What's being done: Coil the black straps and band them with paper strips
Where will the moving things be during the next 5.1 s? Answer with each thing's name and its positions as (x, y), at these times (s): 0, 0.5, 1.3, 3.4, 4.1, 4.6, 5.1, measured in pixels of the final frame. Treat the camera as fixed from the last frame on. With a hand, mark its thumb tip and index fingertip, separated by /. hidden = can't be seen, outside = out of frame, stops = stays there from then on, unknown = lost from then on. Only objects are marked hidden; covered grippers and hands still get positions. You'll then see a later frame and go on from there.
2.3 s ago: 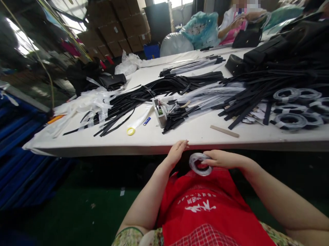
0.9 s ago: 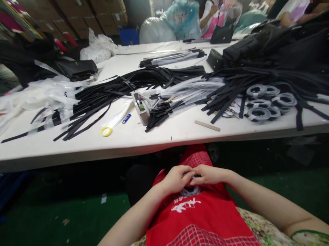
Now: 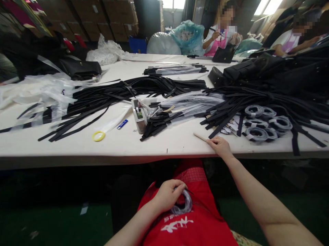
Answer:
black strap in clear plastic sleeve: (182, 202) (183, 201) (183, 207) outside hidden hidden outside
white and brown paper strip: (204, 139) (204, 138) (200, 144) hidden hidden hidden (131, 190)
left hand: (184, 185)/(187, 192) (185, 185)/(187, 190) (186, 190)/(188, 194) outside unknown

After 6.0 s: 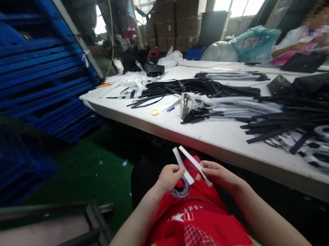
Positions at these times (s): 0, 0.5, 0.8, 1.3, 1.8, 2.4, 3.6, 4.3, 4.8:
black strap in clear plastic sleeve: (180, 188) (204, 165) (212, 162) (212, 169) (190, 169) (186, 168) (190, 167) (185, 155) (181, 146)
white and brown paper strip: (193, 162) (232, 133) stops
white paper strip: (182, 165) (210, 151) (222, 147) (228, 152) (201, 159) (189, 161) (191, 157) (186, 149) (180, 144)
left hand: (185, 169)/(184, 178) (212, 153)/(208, 161) (221, 152)/(217, 158) (221, 157)/(217, 166) (192, 154)/(195, 162) (187, 155)/(191, 161) (191, 160)/(188, 158) (187, 148)/(189, 148) (181, 145)/(181, 143)
right hand: (202, 169)/(203, 173) (230, 142)/(227, 141) (222, 144)/(220, 149) (231, 154)/(231, 160) (206, 162)/(207, 168) (191, 163)/(193, 167) (192, 158)/(193, 160) (195, 159)/(185, 149) (188, 104)/(186, 108)

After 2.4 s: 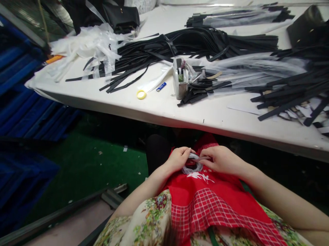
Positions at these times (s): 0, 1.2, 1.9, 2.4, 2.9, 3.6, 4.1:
black strap in clear plastic sleeve: (193, 165) (198, 165) (190, 152) (184, 140) (183, 138) (179, 129) (181, 130)
white paper strip: (195, 156) (198, 153) (190, 145) (181, 137) (180, 136) (180, 128) (182, 130)
left hand: (191, 149)/(196, 154) (198, 156)/(193, 154) (193, 146)/(194, 143) (183, 140)/(183, 134) (182, 139)/(181, 133) (183, 131)/(181, 123) (184, 133)/(182, 124)
right hand: (199, 160)/(200, 163) (199, 156)/(199, 156) (202, 154)/(189, 143) (185, 78)/(183, 83) (180, 88)/(181, 93) (182, 132)/(185, 138) (186, 133)/(187, 139)

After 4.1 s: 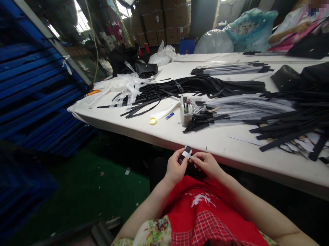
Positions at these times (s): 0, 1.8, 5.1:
black strap in clear plastic sleeve: (185, 155) outside outside
white paper strip: (186, 155) outside hidden
left hand: (188, 158)/(186, 150) (196, 163)/(199, 158) (208, 195)/(197, 198)
right hand: (190, 158)/(191, 164) outside unknown

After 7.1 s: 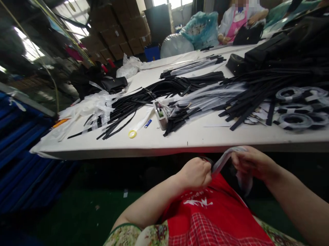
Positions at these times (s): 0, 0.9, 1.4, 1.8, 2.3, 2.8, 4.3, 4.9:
black strap in clear plastic sleeve: (227, 154) (201, 166) (214, 153) (211, 155) (204, 153) (215, 153) (201, 156) (201, 160)
left hand: (211, 174)/(208, 176) (193, 139)/(197, 148) (211, 149)/(213, 163) (209, 155)/(211, 160) (197, 136)/(209, 147) (213, 157)/(207, 167) (195, 144)/(196, 144) (190, 150)/(198, 154)
right hand: (236, 152)/(236, 165) (197, 184)/(195, 190) (215, 156)/(211, 144) (220, 170)/(221, 179) (203, 166)/(202, 171) (227, 148)/(224, 148) (202, 157)/(202, 161) (201, 159)/(200, 159)

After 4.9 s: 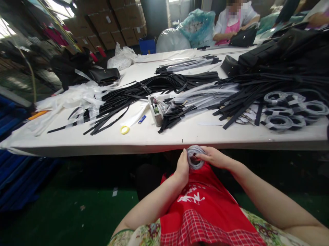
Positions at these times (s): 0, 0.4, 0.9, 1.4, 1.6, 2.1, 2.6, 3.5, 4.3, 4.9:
black strap in clear plastic sleeve: (195, 157) (202, 181) (198, 182) stops
white and brown paper strip: (210, 124) (210, 124) (210, 124) (205, 123) (203, 129) (203, 131) (197, 140) (194, 169) (199, 168) (198, 168)
left hand: (185, 147)/(192, 151) (199, 168)/(202, 167) (198, 172)/(201, 174) (196, 168)/(199, 172) (197, 169)/(200, 172) (196, 168)/(200, 170) (196, 166)/(199, 171) (200, 177)/(203, 177) (194, 165)/(201, 172) (198, 169)/(200, 174)
right hand: (196, 156)/(194, 156) (199, 181)/(199, 180) (205, 135)/(204, 136) (209, 126)/(209, 128) (206, 133)/(206, 133) (208, 131)/(208, 133) (206, 142)/(204, 142) (193, 172)/(188, 165) (200, 167)/(198, 170) (198, 166)/(198, 170)

